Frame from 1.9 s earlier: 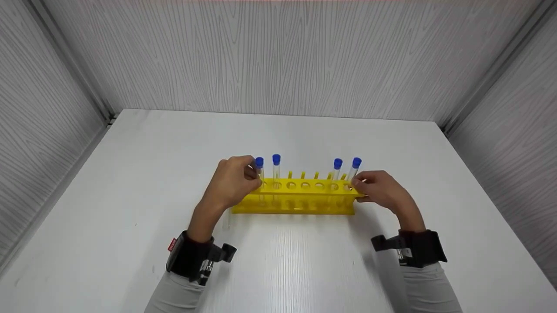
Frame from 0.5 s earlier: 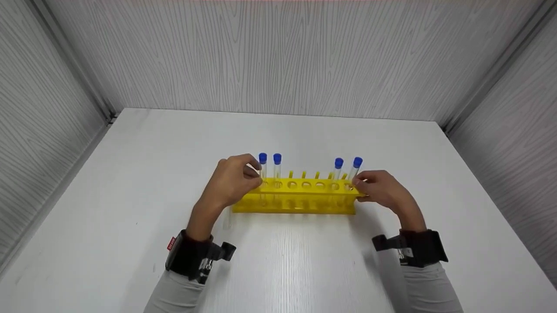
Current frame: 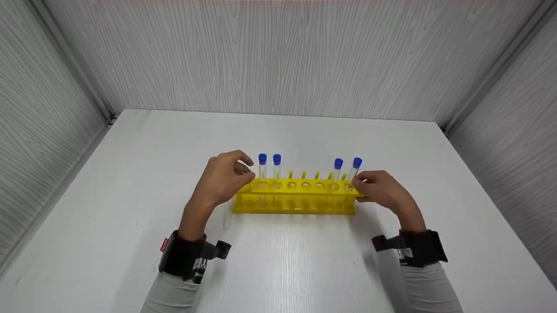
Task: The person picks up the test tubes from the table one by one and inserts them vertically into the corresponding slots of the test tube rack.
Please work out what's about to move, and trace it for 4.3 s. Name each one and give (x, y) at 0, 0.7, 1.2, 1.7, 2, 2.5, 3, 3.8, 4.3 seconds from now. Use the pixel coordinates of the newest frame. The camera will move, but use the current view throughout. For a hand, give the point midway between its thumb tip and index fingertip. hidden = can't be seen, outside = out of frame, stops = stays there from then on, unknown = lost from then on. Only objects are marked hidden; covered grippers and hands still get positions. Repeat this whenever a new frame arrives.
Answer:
left hand: (251, 166) (230, 157) (227, 165) (229, 178) (227, 181) (226, 184) (226, 185) (225, 187) (225, 190)

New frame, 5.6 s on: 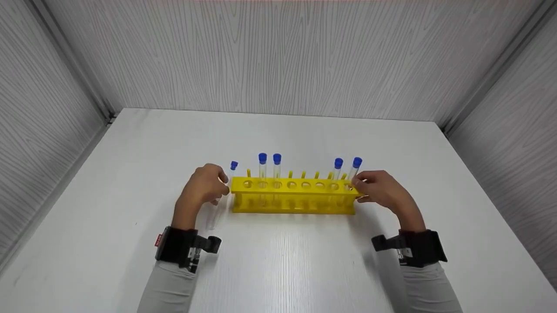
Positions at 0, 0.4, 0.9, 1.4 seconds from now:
clear test tube with blue cap: (222, 196) (223, 193) (224, 190) (227, 184)

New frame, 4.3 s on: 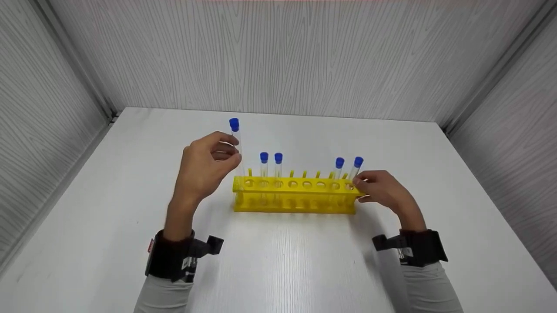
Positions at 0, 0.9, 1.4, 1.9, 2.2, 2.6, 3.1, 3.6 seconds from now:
clear test tube with blue cap: (239, 153) (242, 158) (247, 164) (247, 174) (247, 176) stops
left hand: (235, 146) (239, 150) (244, 157) (244, 165) (243, 167) (245, 170) stops

